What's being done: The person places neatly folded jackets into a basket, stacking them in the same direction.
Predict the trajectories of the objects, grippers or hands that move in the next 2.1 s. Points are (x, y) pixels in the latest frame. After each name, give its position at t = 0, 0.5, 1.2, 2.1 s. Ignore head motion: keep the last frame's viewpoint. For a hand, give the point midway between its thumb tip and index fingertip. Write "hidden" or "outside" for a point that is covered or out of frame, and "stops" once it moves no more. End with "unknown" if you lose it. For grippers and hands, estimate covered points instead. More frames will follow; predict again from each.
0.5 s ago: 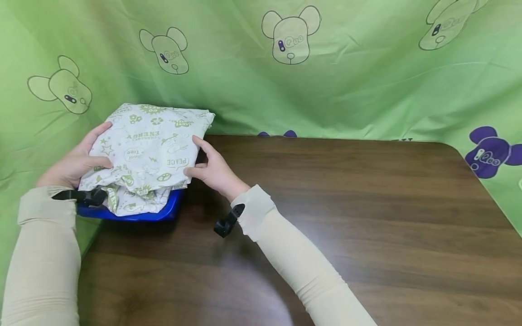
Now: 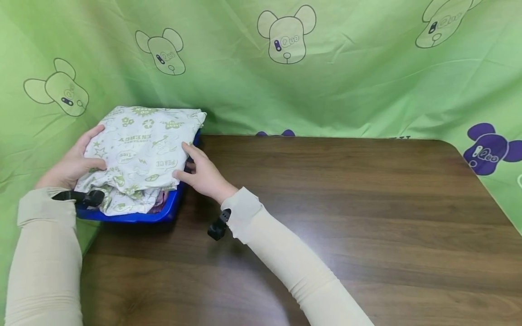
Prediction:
left hand: (118, 146) (118, 149) (164, 156) (165, 158)
right hand: (192, 157) (183, 162) (181, 170) (182, 171)

